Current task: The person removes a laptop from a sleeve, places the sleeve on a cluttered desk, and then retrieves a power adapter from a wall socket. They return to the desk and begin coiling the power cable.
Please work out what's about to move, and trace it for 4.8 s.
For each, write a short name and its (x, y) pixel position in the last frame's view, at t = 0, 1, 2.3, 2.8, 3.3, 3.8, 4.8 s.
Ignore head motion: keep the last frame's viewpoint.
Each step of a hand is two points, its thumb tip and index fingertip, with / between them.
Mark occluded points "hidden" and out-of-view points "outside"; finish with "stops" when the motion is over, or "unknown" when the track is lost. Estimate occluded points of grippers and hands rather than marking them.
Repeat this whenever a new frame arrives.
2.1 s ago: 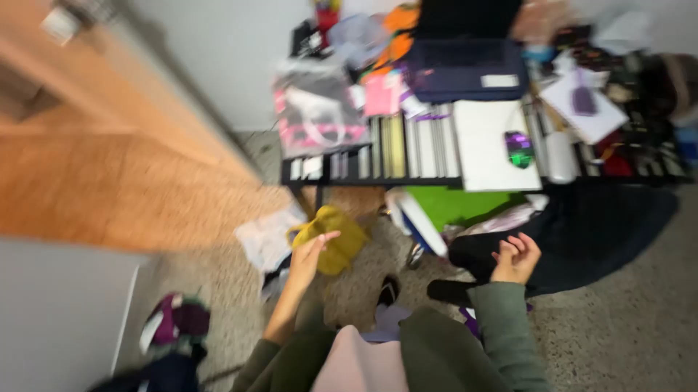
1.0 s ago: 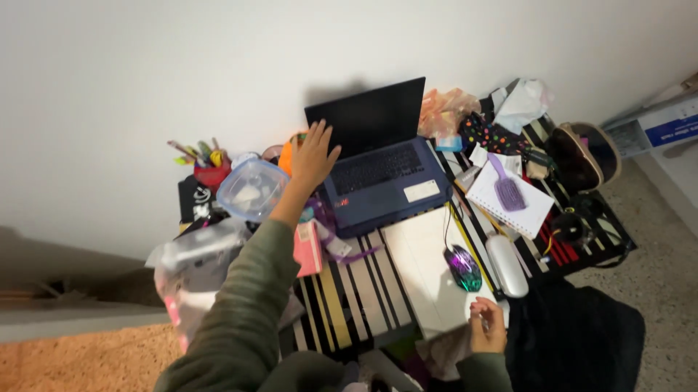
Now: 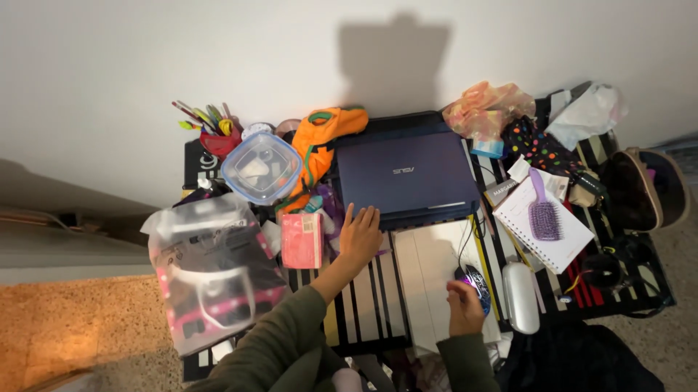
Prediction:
blue ASUS laptop: (405, 174) (405, 174) (402, 177) (398, 180) (420, 223) (437, 271) outside
clear pouch with purple trim: (330, 207) (330, 207) (330, 207) (330, 207) (330, 207) (330, 207) (395, 269)
left hand: (376, 227)/(377, 210) (350, 204)/(352, 198) (325, 168)/(333, 159) (329, 168)/(333, 157) (329, 172)/(333, 159) (387, 203)/(397, 194) (397, 208)/(405, 196)
right hand: (453, 292)/(452, 282) (416, 302)/(412, 296) (439, 186)/(470, 178) (439, 191)/(454, 186) (450, 243)/(474, 247) (476, 310)/(489, 314) outside

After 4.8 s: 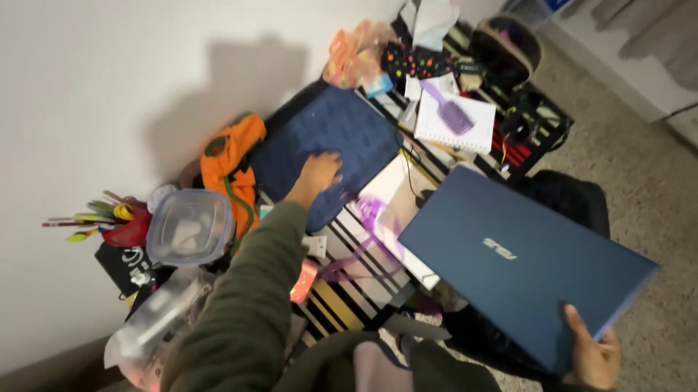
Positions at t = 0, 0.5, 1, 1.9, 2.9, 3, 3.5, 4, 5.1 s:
blue ASUS laptop: (521, 265) (548, 275) (541, 244) (541, 251) (540, 261) (543, 262) (582, 304) (629, 372) (611, 348)
navy laptop sleeve with orange lining: (325, 147) (325, 147) (325, 147) (321, 160) (296, 142) (328, 149) (363, 208) (360, 204) (368, 221)
clear pouch with purple trim: (371, 229) (390, 251) (399, 265) stops
left hand: (340, 177)/(340, 164) (408, 238)/(427, 222) (365, 226)/(362, 232) (294, 211)/(279, 214) (302, 121)/(297, 118) (333, 160)/(349, 134) (411, 259)/(411, 230) (398, 277)/(396, 257) (284, 168)/(257, 154)
right hand: (570, 306)/(583, 306) (595, 332)/(610, 333) (594, 301)/(615, 294) (593, 307)/(607, 306) (597, 326)/(614, 316) (603, 333)/(620, 316) (652, 385)/(668, 374) outside outside

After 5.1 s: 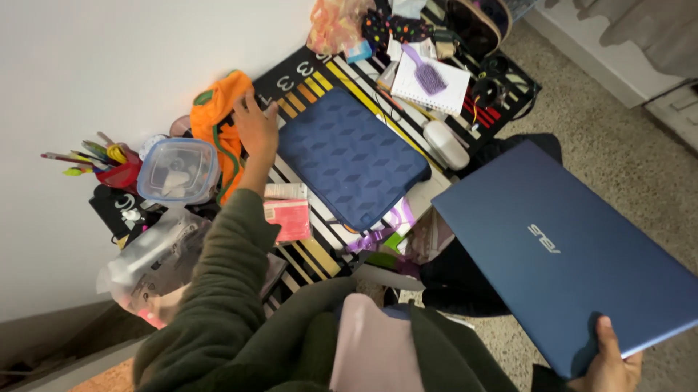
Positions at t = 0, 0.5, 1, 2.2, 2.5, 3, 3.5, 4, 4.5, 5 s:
blue ASUS laptop: (561, 253) (505, 261) (465, 242) (410, 83) (386, 66) hidden hidden hidden hidden hidden
navy laptop sleeve with orange lining: (351, 158) (352, 149) (353, 139) (390, 92) (356, 80) (359, 70) (301, 42) (322, 32) (307, 32) (361, 81)
left hand: (273, 104)/(249, 88) (382, 215)/(385, 187) (380, 186)/(383, 177) (363, 84)/(363, 75) (333, 59)/(342, 56) (356, 130)/(343, 109) (328, 96)/(321, 79) (322, 107)/(314, 85) (378, 154)/(376, 132) (298, 154)/(274, 144)
right hand: (602, 320)/(624, 313) (548, 311)/(560, 308) (508, 280)/(519, 273) (367, 143)/(365, 118) (321, 124)/(326, 133) (330, 105)/(328, 99) (348, 27)/(344, 28) outside (382, 68)/(400, 63) (419, 136)/(442, 128)

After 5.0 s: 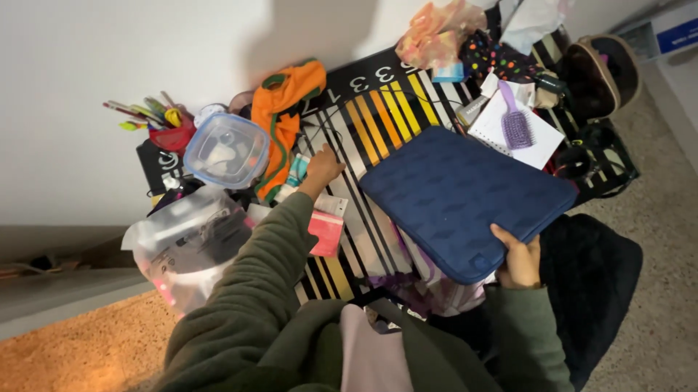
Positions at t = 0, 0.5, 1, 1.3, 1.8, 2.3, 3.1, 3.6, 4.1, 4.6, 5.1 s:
navy laptop sleeve with orange lining: (467, 200) (462, 186) (413, 147) (391, 134) (397, 138) (364, 120) (373, 135) (373, 126) (372, 132) stops
black wired mouse: (464, 215) (464, 215) (464, 215) (464, 215) (464, 215) (464, 215) (464, 215) (464, 215) (469, 206) (432, 211) (436, 256)
left hand: (347, 167)/(326, 148) (331, 160)/(311, 146) (364, 43)/(363, 51) (386, 54)/(402, 41) (195, 5)/outside (292, 128)/(313, 148) (405, 180)/(410, 155) (401, 156)/(401, 156) (376, 195)/(387, 193) (316, 224)/(318, 214) (309, 263)/(324, 249)
right hand: (489, 217)/(517, 212) (490, 220)/(515, 213) (469, 186)/(470, 169) (442, 148)/(446, 127) (418, 149)/(422, 138) (469, 100)/(465, 103) (493, 141)/(491, 136) (489, 213)/(502, 202) (461, 222)/(484, 200) (421, 220)/(445, 191) (356, 293)/(334, 288)

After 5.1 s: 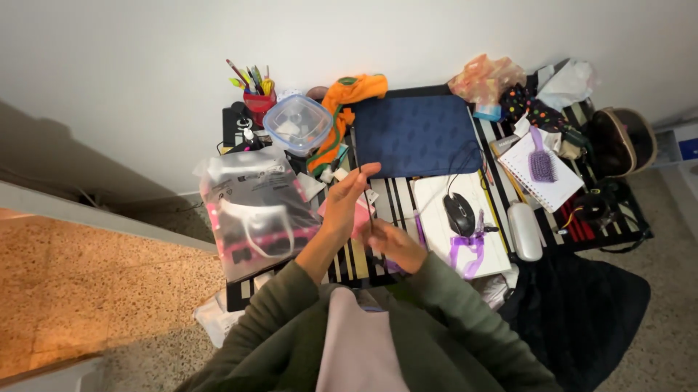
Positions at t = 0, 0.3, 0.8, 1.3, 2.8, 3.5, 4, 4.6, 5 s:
left hand: (363, 175)/(377, 170) (356, 184)/(354, 153) (405, 174)/(413, 186) (340, 137)/(350, 128) (368, 80)/(390, 58) (425, 149)/(436, 173) (379, 98)/(397, 101) (388, 95)/(410, 91) (420, 161)/(399, 189)
right hand: (382, 240)/(364, 231) (435, 196)/(426, 197) (491, 168)/(480, 170) (506, 184)/(501, 185) (410, 208)/(410, 206) (407, 183)/(402, 170) (447, 177)/(446, 175) (398, 177)/(400, 172) (419, 180)/(417, 173)

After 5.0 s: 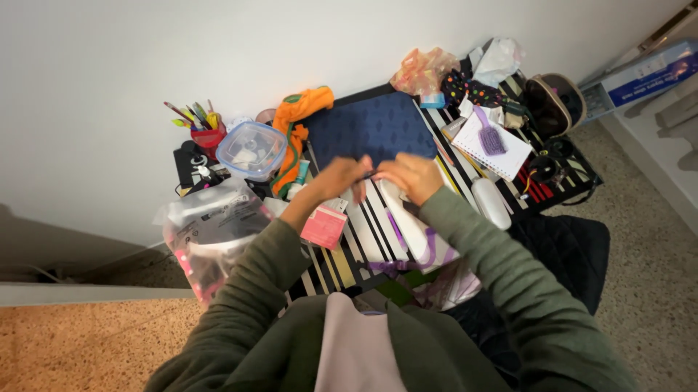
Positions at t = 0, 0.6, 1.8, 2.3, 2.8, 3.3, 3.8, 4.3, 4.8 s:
black wired mouse: (412, 207) (413, 213) (389, 196) (347, 225) (415, 175) (399, 205) (409, 203) (395, 195) (402, 155)
left hand: (375, 158)/(364, 189) (340, 102)/(364, 125) (365, 99)/(385, 102) (366, 79)/(390, 76) (379, 153)/(379, 182) (388, 214)/(367, 236) (389, 208)/(375, 228) (362, 157)/(375, 172) (386, 151)/(385, 152)
right hand: (380, 176)/(377, 170) (365, 199)/(376, 206) (384, 166)/(390, 168) (330, 209)/(332, 189) (417, 191)/(402, 165) (408, 219)/(375, 179) (390, 222)/(396, 181) (393, 190)/(395, 173) (390, 154)/(406, 144)

